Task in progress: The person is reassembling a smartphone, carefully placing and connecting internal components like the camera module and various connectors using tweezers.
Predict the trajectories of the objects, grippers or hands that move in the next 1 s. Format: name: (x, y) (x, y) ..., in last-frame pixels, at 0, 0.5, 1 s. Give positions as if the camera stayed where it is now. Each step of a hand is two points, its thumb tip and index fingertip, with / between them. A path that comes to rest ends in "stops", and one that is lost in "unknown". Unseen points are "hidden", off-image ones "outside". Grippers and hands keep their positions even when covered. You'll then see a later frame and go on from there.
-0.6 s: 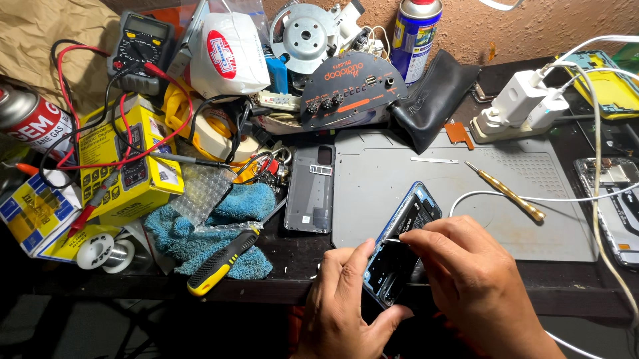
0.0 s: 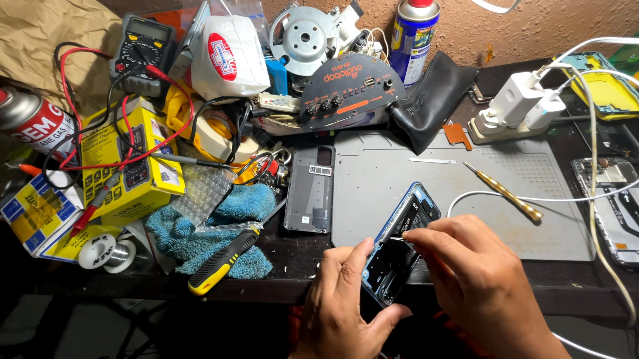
small thin metal tool: (396, 239) (409, 236) (406, 254)
left hand: (403, 308)/(366, 241) (401, 300)/(354, 236) (410, 296)/(368, 234)
right hand: (423, 247)/(410, 236) (429, 250)/(416, 232) (422, 268)/(415, 256)

